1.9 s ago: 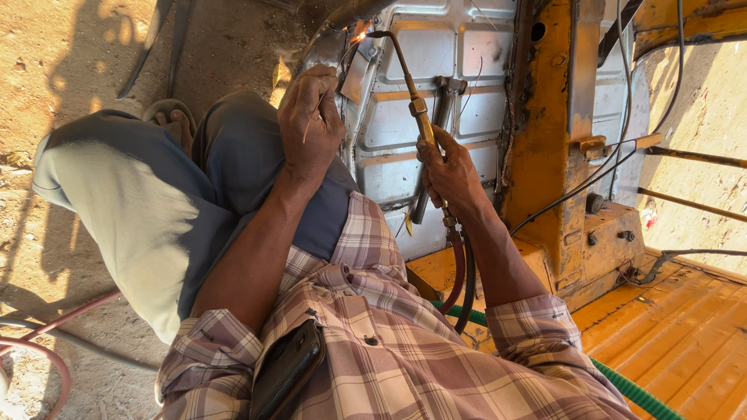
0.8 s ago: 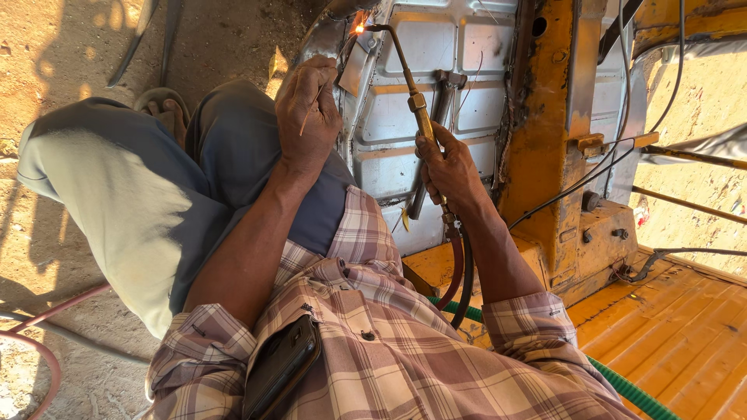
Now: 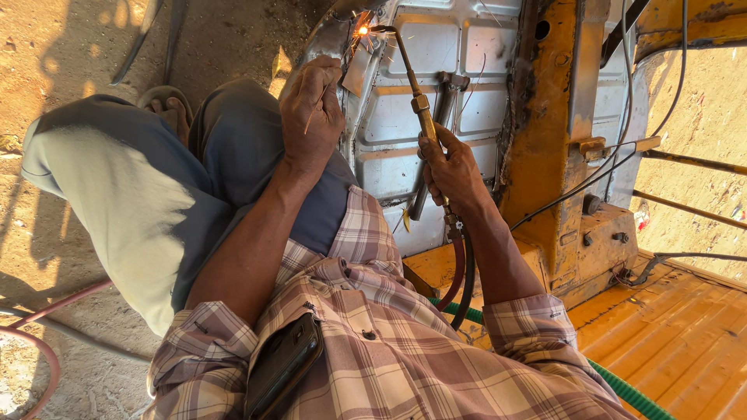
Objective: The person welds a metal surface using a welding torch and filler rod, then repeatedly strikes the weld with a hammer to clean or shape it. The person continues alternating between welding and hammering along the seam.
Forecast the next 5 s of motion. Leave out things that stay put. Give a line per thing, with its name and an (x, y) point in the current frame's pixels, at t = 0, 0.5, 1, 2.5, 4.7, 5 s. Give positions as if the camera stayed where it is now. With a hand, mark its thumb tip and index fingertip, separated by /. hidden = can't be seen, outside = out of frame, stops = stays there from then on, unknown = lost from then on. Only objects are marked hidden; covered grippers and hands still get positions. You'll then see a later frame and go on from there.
right hand: (423, 140)/(425, 125) (429, 147)/(444, 162) (419, 146)/(437, 158) (416, 147)/(434, 163) unknown

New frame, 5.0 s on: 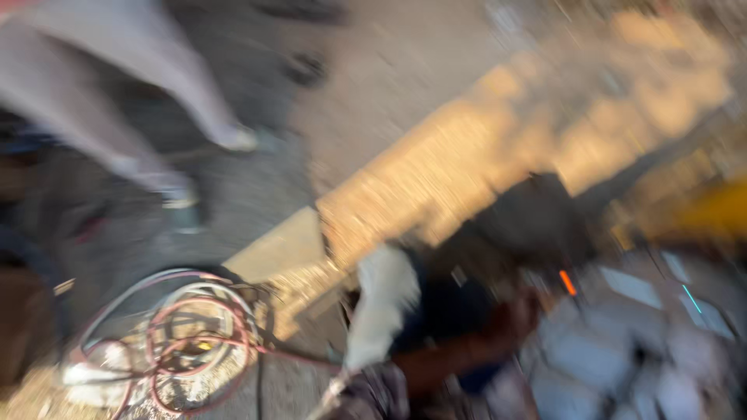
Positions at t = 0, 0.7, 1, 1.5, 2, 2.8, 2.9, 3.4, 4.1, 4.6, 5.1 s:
left hand: (548, 298)/(541, 299) (584, 251)/(583, 249) stops

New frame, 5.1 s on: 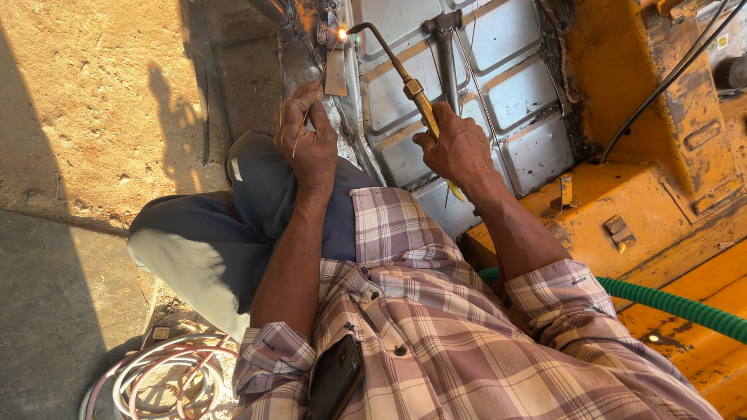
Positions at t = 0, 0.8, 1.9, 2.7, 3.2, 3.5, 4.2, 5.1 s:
brass gas welding torch: (417, 94) (416, 95) (415, 98) (416, 98) (428, 123) (360, 219) (258, 279) (263, 266)
thin copper filler rod: (310, 103) (311, 103) (310, 104) (310, 106) (316, 175) (324, 271) (237, 295) (232, 257)
dark steel hammer: (449, 84) (449, 84) (449, 84) (449, 84) (449, 84) (449, 84) (449, 90) (367, 60)
left hand: (317, 96)/(317, 98) (317, 97)/(317, 99) (316, 98)/(317, 101) (315, 99)/(316, 100) (326, 149)/(325, 144) (378, 235)/(340, 224) (275, 242)/(259, 264) (287, 240)/(263, 261)
right hand: (417, 140)/(431, 118) (417, 140)/(431, 118) (418, 145)/(431, 122) (417, 144)/(430, 122) (430, 177)/(436, 139) (393, 249)/(391, 188) (445, 93)/(461, 82) (382, 83)/(377, 46)

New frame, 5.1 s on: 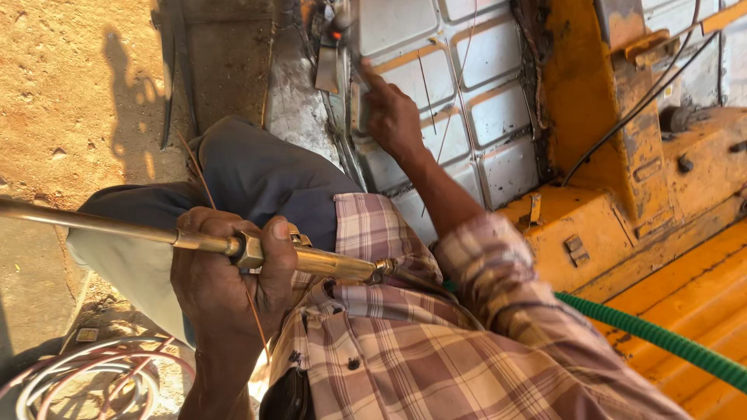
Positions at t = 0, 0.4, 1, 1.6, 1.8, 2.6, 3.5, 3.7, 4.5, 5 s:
brass gas welding torch: (259, 251) (264, 264) (264, 261) (267, 263) (269, 268) (277, 260) (420, 183) (444, 170) (417, 145) (391, 214)
thin copper filler rod: (228, 239) (236, 261) (232, 256) (229, 250) (233, 259) (239, 251) hidden hidden hidden (381, 248)
dark steel hammer: (364, 68) (365, 81) (369, 54) (362, 70) (383, 72) (372, 107) (438, 163) stops
left hand: (286, 227)/(259, 246) (287, 230)/(261, 251) (288, 232)/(261, 250) (289, 238)/(262, 254) (289, 237)/(260, 255) (302, 232)/(267, 247) (440, 183)/(418, 194) (461, 177)/(427, 173) (403, 175)/(417, 147) (423, 223)/(397, 200)
right hand: (375, 93)/(375, 56) (369, 100)/(368, 66) (369, 91)/(367, 55) (365, 79)/(368, 51) (377, 99)/(381, 68) (367, 135)/(372, 105) (421, 225)/(414, 209) (444, 201)/(457, 201) (417, 171)/(427, 170) (400, 239)/(420, 207)

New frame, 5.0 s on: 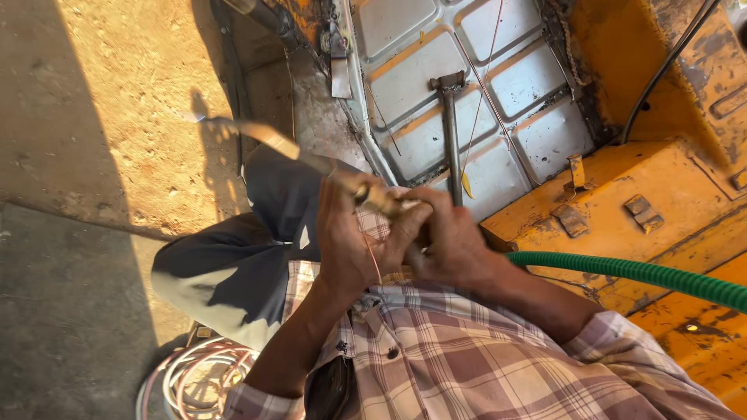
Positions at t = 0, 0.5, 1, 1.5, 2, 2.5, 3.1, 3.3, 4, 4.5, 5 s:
brass gas welding torch: (379, 198) (285, 267) (273, 272) (279, 273) (282, 282) (286, 278) (293, 288) (294, 275) (298, 275) (297, 267) (304, 257)
thin copper filler rod: (364, 233) (259, 257) (242, 258) (244, 258) (248, 269) (250, 267) (257, 279) (256, 267) (260, 269) (257, 256) (263, 247)
dark steel hammer: (452, 138) (443, 136) (393, 101) (382, 82) (361, 110) (360, 106) (359, 106) (351, 93) (366, 93) (373, 86) (358, 103)
left hand: (403, 203)/(374, 184) (308, 245)/(291, 255) (297, 250)/(272, 263) (300, 249)/(275, 259) (305, 253)/(277, 263) (307, 255)/(280, 268) (313, 259)/(286, 266) (314, 256)/(288, 267) (315, 253)/(288, 264) (317, 246)/(289, 254) (324, 242)/(296, 246)
right hand: (403, 223)/(413, 188) (437, 160)/(459, 147) (400, 136)/(402, 101) (395, 122)/(392, 85) (385, 134)/(372, 111) (382, 135)/(367, 103) (375, 126)/(363, 96) (376, 126)/(363, 90) (385, 128)/(376, 102) (387, 136)/(378, 103) (389, 127)/(377, 95)

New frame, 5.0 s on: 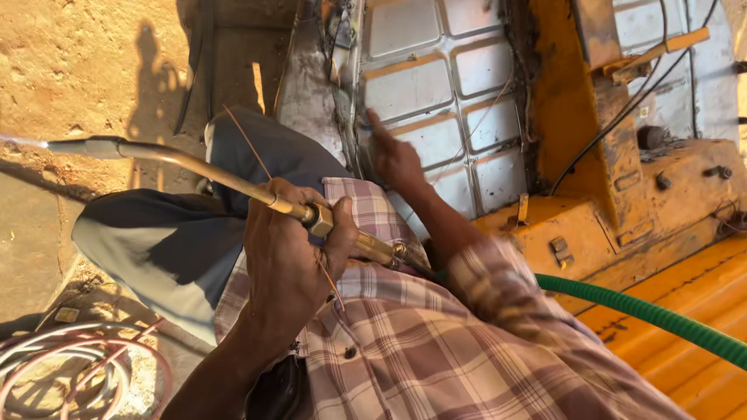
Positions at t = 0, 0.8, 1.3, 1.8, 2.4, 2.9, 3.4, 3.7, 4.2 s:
brass gas welding torch: (326, 225) (324, 226) (329, 244) (329, 246) (333, 202) (414, 156) (394, 112) (386, 113) (386, 110)
thin copper filler rod: (286, 205) (282, 208) (283, 223) (287, 229) hidden hidden (271, 101) (295, 104) (294, 99)
dark steel hammer: (366, 107) (364, 96) (357, 95) (364, 86) (415, 158) (411, 154) stops
left hand: (350, 213)/(320, 213) (350, 220)/(321, 220) (351, 223)/(321, 224) (351, 231)/(320, 232) (359, 196)/(331, 195) (418, 167)/(402, 161) (279, 100)/(276, 93) (298, 98)/(298, 87) (300, 98)/(298, 90)
right hand: (388, 138)/(387, 105) (377, 122)/(371, 104) (372, 116)/(367, 88) (369, 104)/(369, 76) (406, 181)/(406, 160) (413, 187)/(425, 181) (401, 135)/(416, 138) (393, 137)/(408, 138) (392, 135)/(408, 139)

